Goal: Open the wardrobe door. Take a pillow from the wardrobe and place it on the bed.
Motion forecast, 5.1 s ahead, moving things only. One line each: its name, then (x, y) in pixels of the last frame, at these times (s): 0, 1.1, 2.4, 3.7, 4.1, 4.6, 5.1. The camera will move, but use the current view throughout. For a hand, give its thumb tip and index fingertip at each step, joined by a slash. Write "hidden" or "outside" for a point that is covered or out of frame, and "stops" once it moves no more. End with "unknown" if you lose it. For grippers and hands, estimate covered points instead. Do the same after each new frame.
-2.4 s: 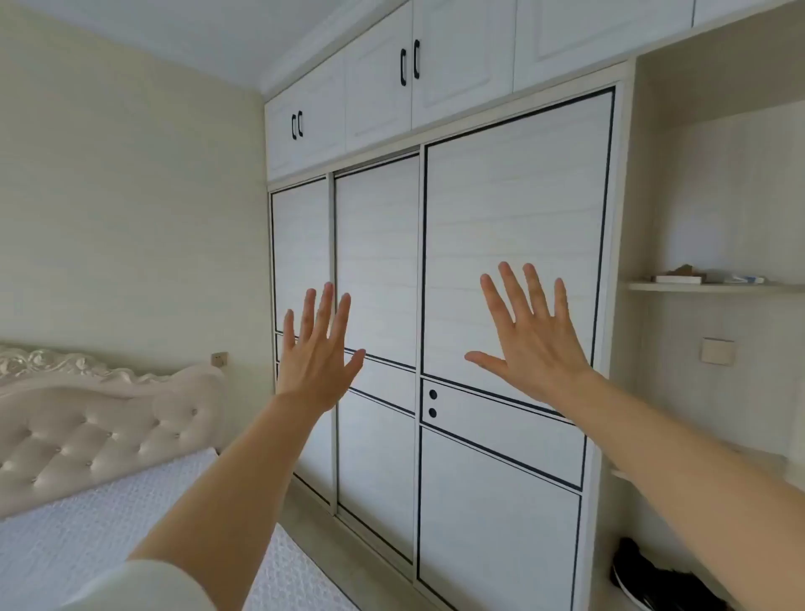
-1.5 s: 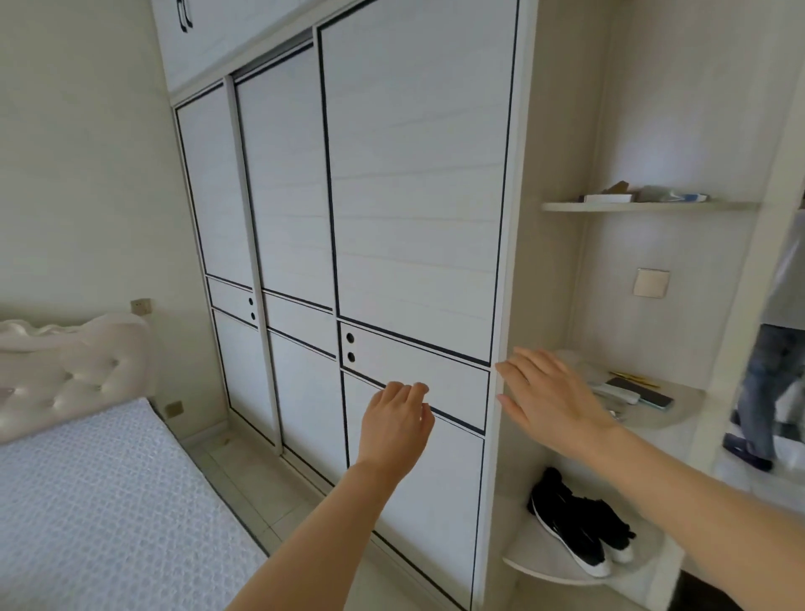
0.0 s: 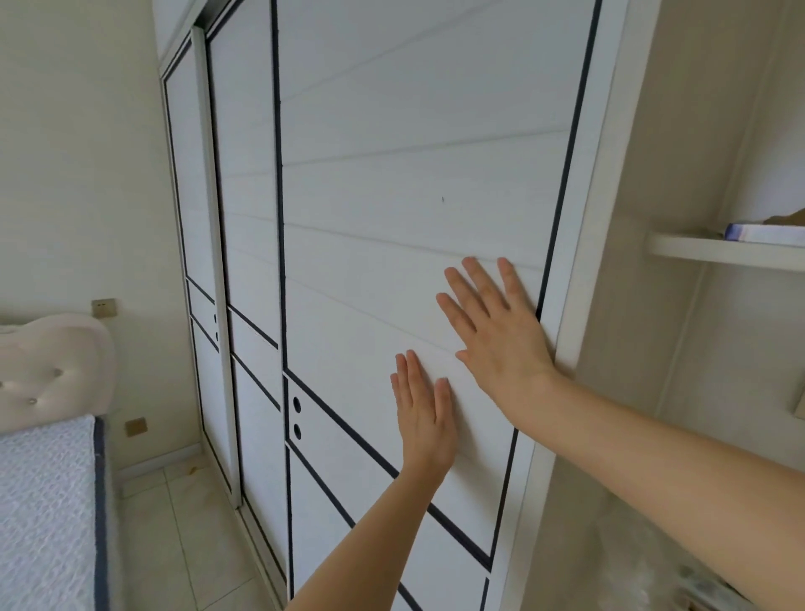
white sliding wardrobe door with black trim: (402, 309) (336, 292) (270, 266) (287, 347) stops
grey pillow with blue quilted panel: hidden hidden (406, 353) (406, 353) (406, 353) (406, 353) (423, 362)
left hand: (438, 378)/(408, 352) (348, 330)/(330, 312) (270, 289)/(262, 278) (276, 312)/(280, 302) (354, 357)/(362, 349) (399, 353)/(392, 340) (401, 356)/(367, 347)
right hand: (450, 344)/(437, 283) (347, 304)/(332, 261) (267, 269)/(255, 240) (308, 283)/(309, 273) (386, 339)/(391, 330) (456, 347)/(467, 347) (466, 348)/(487, 355)

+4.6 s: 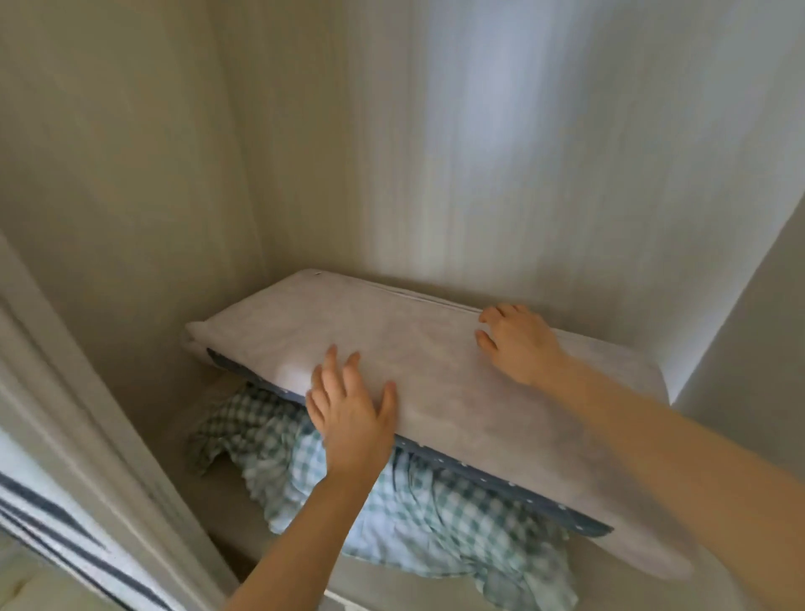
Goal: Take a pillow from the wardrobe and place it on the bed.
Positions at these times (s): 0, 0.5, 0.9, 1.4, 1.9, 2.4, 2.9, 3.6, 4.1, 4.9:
grey pillow with blue quilted panel: (434, 384) (443, 384) (456, 385) (469, 379) outside hidden hidden hidden hidden outside
left hand: (388, 382)/(358, 355) (388, 380)/(307, 382) (401, 370)/(322, 357) (399, 347)/(302, 297) unknown
right hand: (479, 330)/(487, 319) (462, 311)/(483, 308) (467, 312)/(485, 314) (510, 285)/(521, 289) (598, 342)/(608, 323) (464, 591)/(448, 419) unknown

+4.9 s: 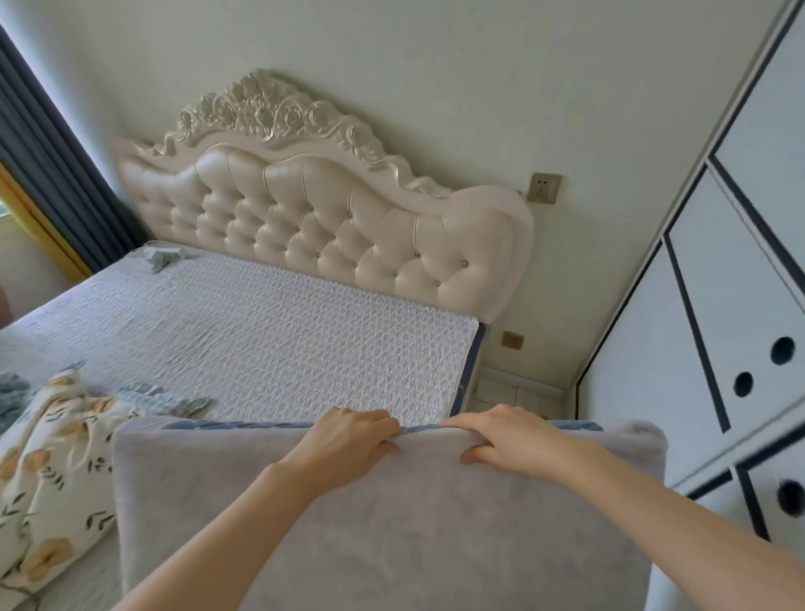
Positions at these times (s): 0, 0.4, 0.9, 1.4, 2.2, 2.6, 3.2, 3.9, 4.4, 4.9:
grey pillow with blue quilted panel: (396, 523) (417, 423) (416, 373) (389, 362) (390, 424) (398, 429) (377, 387) (342, 355) stops
left hand: (390, 430)/(396, 426) (408, 320)/(415, 320) (396, 268)/(401, 270) (387, 303)/(389, 306) (379, 379)/(366, 395) (388, 387)/(377, 417) (360, 344)/(339, 358) (355, 330)/(341, 360) (362, 331)/(355, 360) (379, 330)/(375, 336)
right hand: (458, 451)/(436, 420) (455, 336)/(449, 322) (433, 274)/(431, 266) (431, 313)/(426, 289) (419, 337)/(419, 327) (400, 329)/(406, 320) (368, 287)/(371, 282) (390, 297)/(402, 286) (402, 301)/(431, 311) (405, 311)/(410, 311)

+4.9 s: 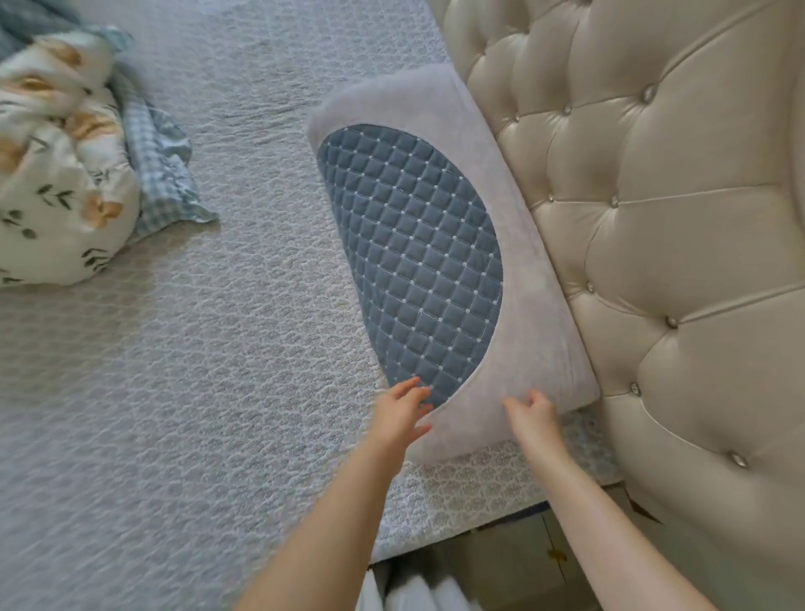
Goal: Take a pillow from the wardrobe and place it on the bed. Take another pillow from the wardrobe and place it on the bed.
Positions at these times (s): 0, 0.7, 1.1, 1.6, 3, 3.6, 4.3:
left hand: (427, 393)/(421, 381) outside outside unknown
right hand: (507, 400)/(523, 393) outside outside outside unknown

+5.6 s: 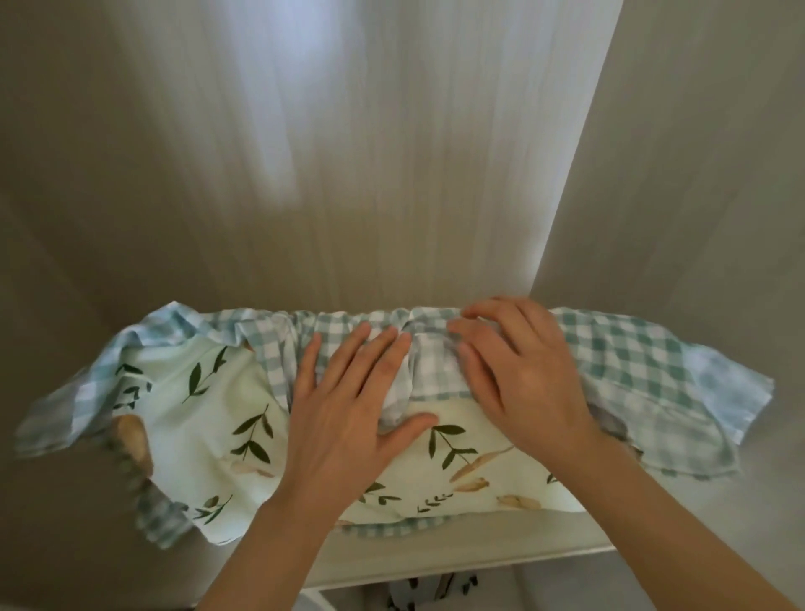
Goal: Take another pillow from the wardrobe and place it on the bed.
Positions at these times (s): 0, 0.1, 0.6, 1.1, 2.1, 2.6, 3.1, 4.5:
floral pillow with green gingham back: (390, 422) (391, 413) (424, 441) (422, 502) (426, 515) (220, 530) hidden hidden
left hand: (433, 410)/(400, 340) (428, 389)/(397, 332) (405, 475)/(371, 408) (367, 484)/(334, 440) outside unknown
right hand: (463, 335)/(460, 321) (441, 347)/(444, 321) (448, 341)/(469, 344) (476, 417)/(469, 386) (503, 470)/(515, 425) (486, 589)/(429, 527) unknown

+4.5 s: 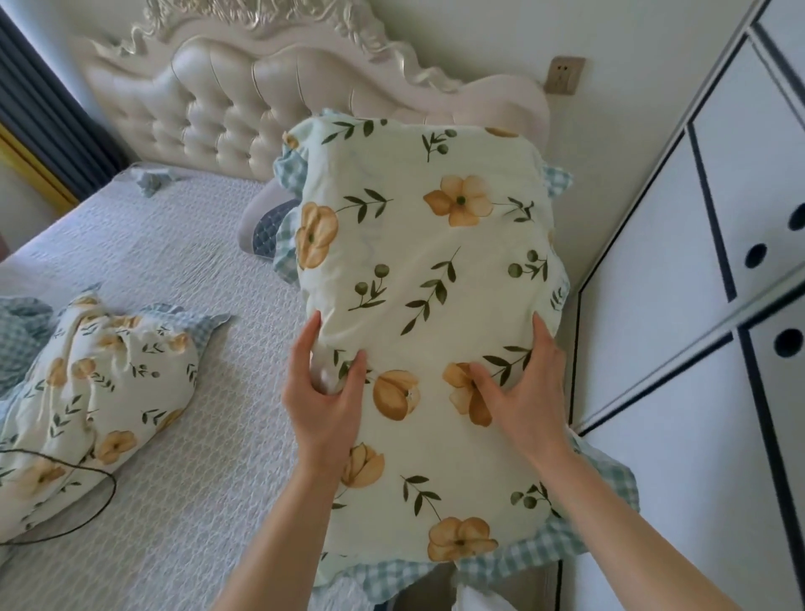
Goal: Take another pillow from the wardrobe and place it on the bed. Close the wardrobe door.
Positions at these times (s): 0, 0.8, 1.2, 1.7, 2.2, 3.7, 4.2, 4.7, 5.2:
floral pillow with green gingham back: (434, 340) (395, 250) (382, 236) (378, 199) (367, 212) (344, 199) stops
left hand: (358, 349)/(313, 312) (411, 216)/(427, 165) (392, 201)/(405, 174) (362, 154)/(370, 141) (355, 221)/(336, 235) (367, 193)/(350, 228) (380, 218)/(366, 229) (387, 240)/(380, 242) (459, 310)/(448, 314)
right hand: (467, 364)/(535, 310) (464, 207)/(449, 154) (443, 206)/(425, 174) (405, 165)/(401, 154) (394, 189)/(391, 177) (383, 182)/(382, 167) (395, 184)/(390, 173) (387, 206)/(373, 206) (400, 267)/(381, 276)

